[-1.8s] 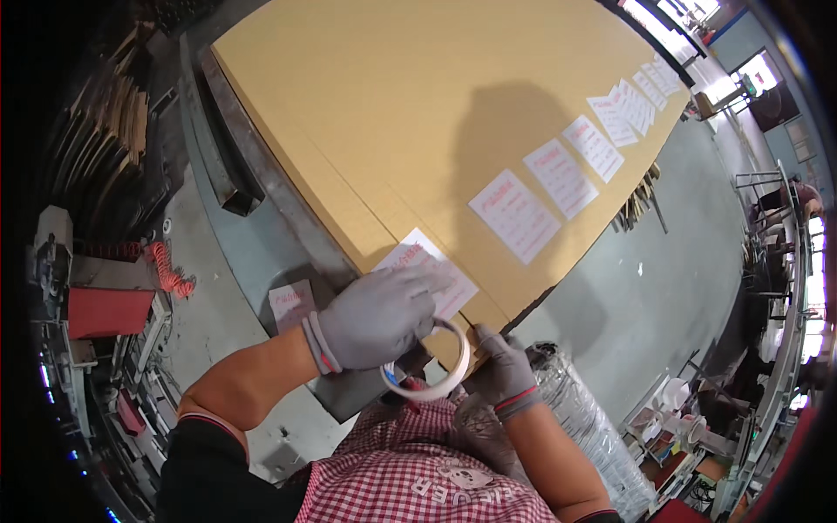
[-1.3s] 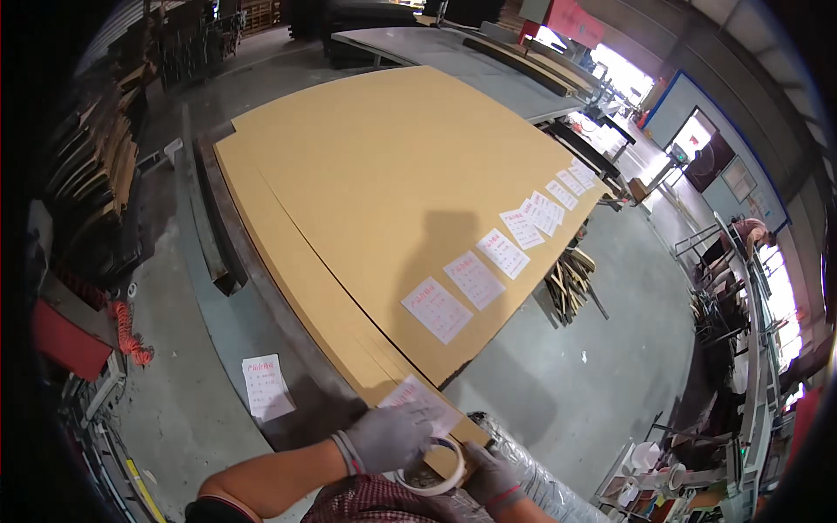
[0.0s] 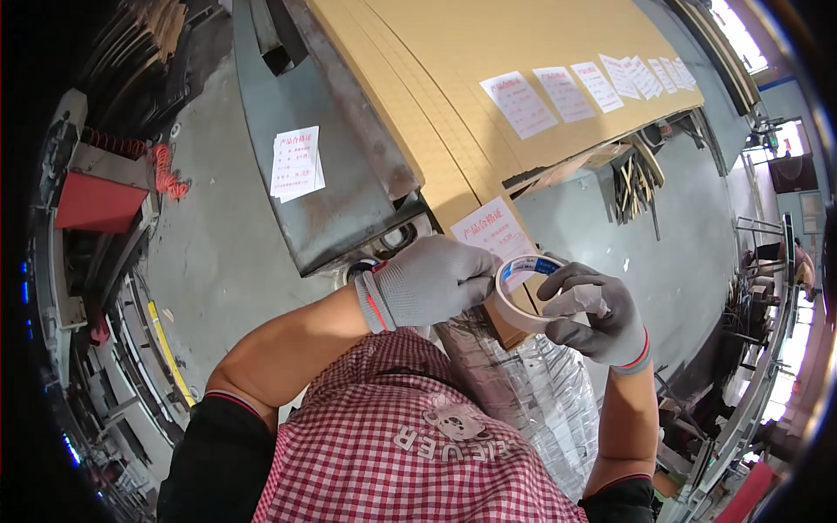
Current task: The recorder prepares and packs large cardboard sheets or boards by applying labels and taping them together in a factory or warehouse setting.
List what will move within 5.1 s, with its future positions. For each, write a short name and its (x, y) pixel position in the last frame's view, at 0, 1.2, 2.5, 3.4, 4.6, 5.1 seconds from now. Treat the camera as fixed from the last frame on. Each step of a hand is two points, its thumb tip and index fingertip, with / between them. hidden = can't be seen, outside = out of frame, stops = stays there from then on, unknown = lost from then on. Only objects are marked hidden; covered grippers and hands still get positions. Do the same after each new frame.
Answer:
roll of white tape: (530, 292) (476, 261) (519, 255) (545, 235) (489, 286) hidden
bundle of tan strips: (429, 150) (436, 161) (477, 252) (477, 252) (477, 252) (523, 298)
left hand: (481, 287)/(480, 278) (469, 281)/(458, 272) (517, 306)/(495, 298) (523, 252)/(515, 235) (468, 327)/(445, 317) (466, 283)/(470, 274)
right hand: (547, 331)/(552, 310) (479, 260)/(498, 220) (541, 296)/(527, 287) (563, 225)/(545, 219) (531, 317)/(515, 319) (513, 241)/(514, 214)

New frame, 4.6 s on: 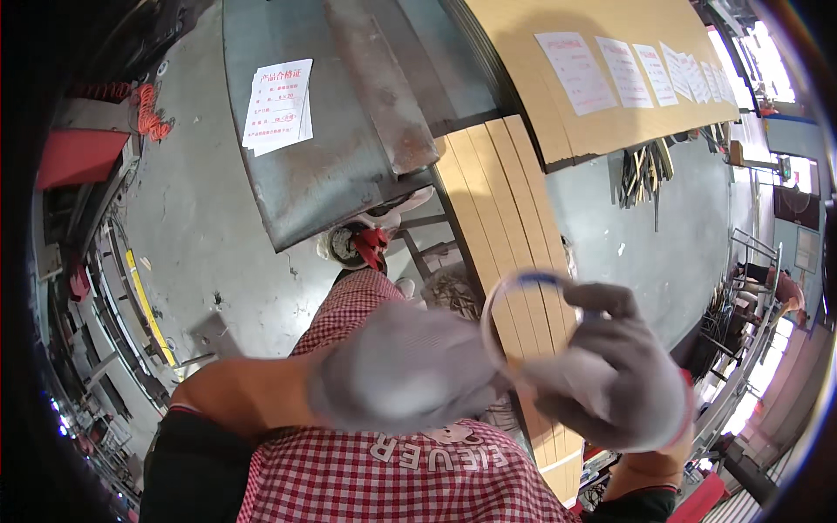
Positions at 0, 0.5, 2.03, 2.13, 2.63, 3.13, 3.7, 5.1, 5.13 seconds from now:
roll of white tape: (530, 320) hidden (577, 201) (583, 182) (606, 68) (607, 60) (607, 60) (590, 78) (573, 104)
bundle of tan strips: (521, 261) (536, 297) (538, 316) (544, 326) (537, 311) (537, 311) (478, 166) outside outside
long rusty metal bar: (379, 78) (379, 78) (379, 78) (379, 78) (342, 5) (286, 2) stops
left hand: (488, 356)/(461, 339) (473, 267)/(478, 256) (547, 236)/(560, 212) (547, 247)/(563, 227) (407, 114)/(415, 105) (419, 328)/(494, 293) (409, 42)/(430, 2) (576, 52)/(556, 40) (566, 70)/(550, 57)
right hand: (568, 358)/(551, 361) (544, 239)/(551, 205) (558, 237)/(558, 230) (537, 215)/(532, 210) (635, 143)/(641, 90) (561, 414)/(611, 379) (531, 402)/(586, 364) (539, 187)/(527, 174) (538, 180)/(523, 172)

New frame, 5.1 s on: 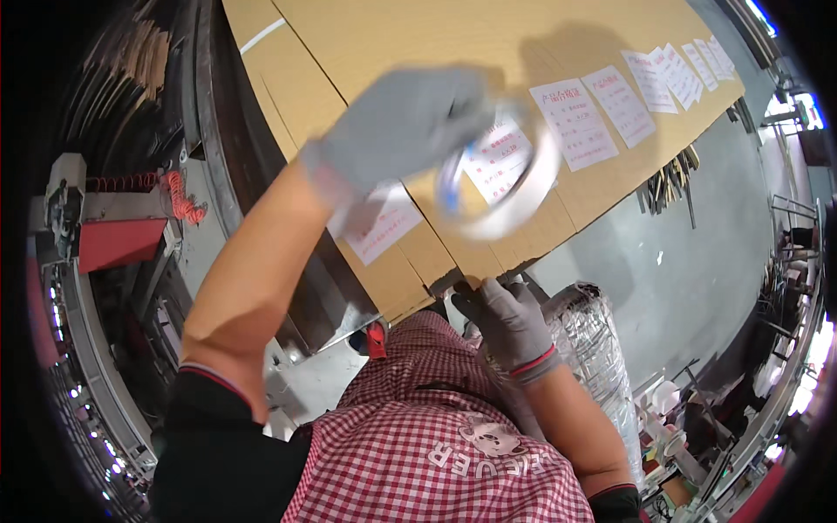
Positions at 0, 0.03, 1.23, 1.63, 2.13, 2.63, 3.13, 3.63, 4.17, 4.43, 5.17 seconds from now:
roll of white tape: (497, 170) (473, 221) (435, 267) (388, 212) (498, 232) (570, 367) (546, 406) (554, 361) (560, 318) (598, 286) (623, 249)
bundle of tan strips: (399, 59) (399, 59) (399, 59) (399, 59) (410, 62) (461, 174) (470, 214) (487, 197) (465, 173) (464, 187) (532, 272)
left hand: (477, 140)/(458, 129) (466, 175)/(451, 160) (425, 222)/(429, 202) (380, 175)/(392, 157) (493, 201)/(508, 169) (558, 340)/(560, 317) (527, 445)/(500, 434) (512, 319)/(520, 306) (597, 308)/(573, 285) (569, 327)/(566, 267) (483, 351)/(469, 352)
right hand: (482, 289)/(476, 270) (483, 279)/(474, 267) (476, 282)/(468, 278) (447, 288)/(443, 280) (522, 221)/(524, 208) (645, 369)/(642, 340) (571, 442)/(554, 439) (574, 278)/(561, 263) (585, 289)/(586, 258) (611, 316)/(619, 313) (611, 275)/(607, 275)

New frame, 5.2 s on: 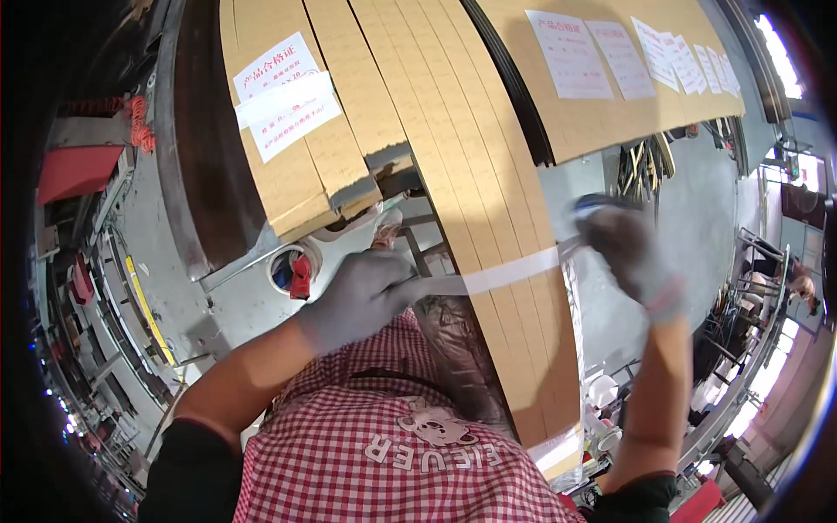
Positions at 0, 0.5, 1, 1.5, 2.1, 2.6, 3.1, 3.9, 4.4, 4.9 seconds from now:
roll of white tape: (604, 212) (479, 309) (579, 201) (554, 209) (523, 219) hidden hidden (546, 312) (598, 285) (598, 264)
bundle of tan strips: (494, 216) (486, 191) (498, 213) (520, 345) (519, 374) (520, 355) (476, 376) (514, 409) (519, 418) (525, 401)
left hand: (423, 300)/(406, 299) (463, 324)/(450, 302) (514, 274)/(558, 227) (531, 379)/(562, 358) (443, 304)/(444, 286) (455, 297)/(471, 282) (442, 284)/(419, 271) (514, 340)/(532, 285) (543, 344)/(562, 268) (540, 305)/(549, 246)
right hand: (587, 237)/(582, 236) (505, 263)/(527, 215) (554, 229)/(556, 232) (627, 284)/(620, 265) (543, 257)/(529, 243) (526, 253)/(525, 225) (473, 304)/(485, 237) (589, 283)/(583, 246) (604, 261)/(604, 242) (569, 285)/(584, 290)

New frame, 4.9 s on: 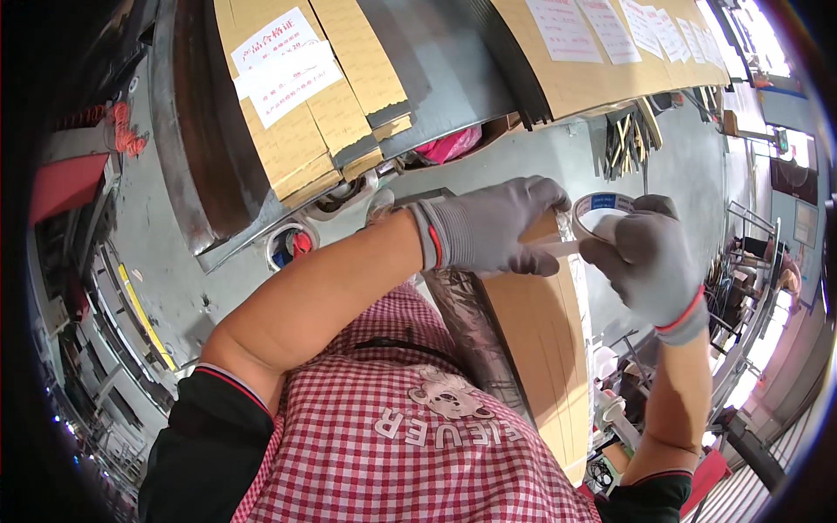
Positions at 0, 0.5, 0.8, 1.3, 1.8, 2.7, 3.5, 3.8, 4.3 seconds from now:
roll of white tape: (604, 220) (605, 166) (593, 32) (593, 32) (593, 32) (593, 32) (593, 32) (593, 32) (580, 124)
bundle of tan strips: (547, 353) (543, 335) (543, 347) (559, 220) (542, 173) (428, 9) outside stops
left hand: (552, 260)/(555, 204) (532, 270)/(545, 191) (507, 272)/(479, 210) (539, 265)/(522, 200) (543, 256)/(535, 221) (498, 273)/(525, 249) (443, 160)/(461, 153) (614, 119)/(597, 115) (578, 92)/(576, 76)
right hand: (578, 240)/(592, 246) (583, 174)/(587, 179) (611, 184)/(630, 133) (592, 418)/(585, 380) (588, 402)/(579, 373) (601, 175)/(566, 162) (616, 289)/(587, 290) (622, 250)/(618, 230) (568, 118)/(563, 115)

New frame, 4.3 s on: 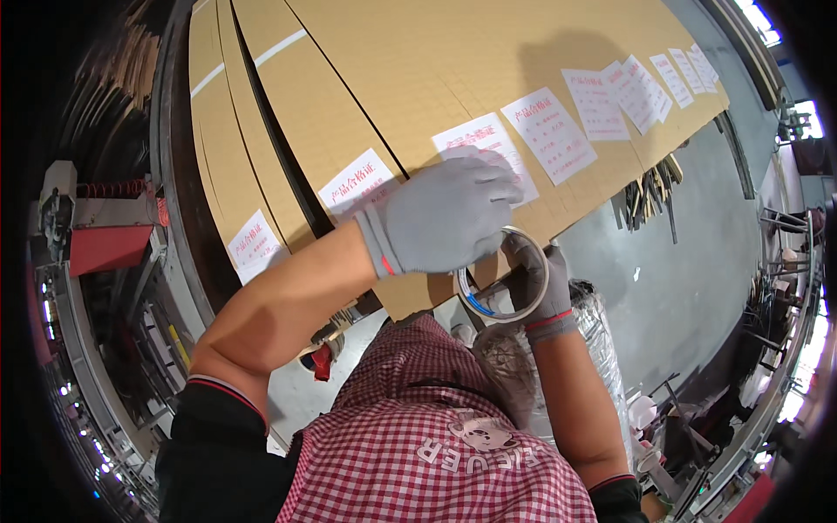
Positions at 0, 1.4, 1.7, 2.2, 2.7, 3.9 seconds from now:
roll of white tape: (501, 275) (596, 352) (638, 304) (620, 302) (602, 301) (581, 299)
bundle of tan strips: (418, 92) (479, 233) (479, 233) (467, 222) (476, 210) (500, 265)
left hand: (499, 240)/(499, 219) (502, 427)/(462, 402) (465, 388)/(439, 406) (497, 318)/(494, 306) (577, 329)/(561, 291) (547, 351)/(534, 317)
right hand: (520, 240)/(525, 227) (605, 399)/(610, 374) (635, 330)/(633, 316) (514, 335)/(517, 277) (640, 288)/(624, 284) (575, 350)/(561, 323)

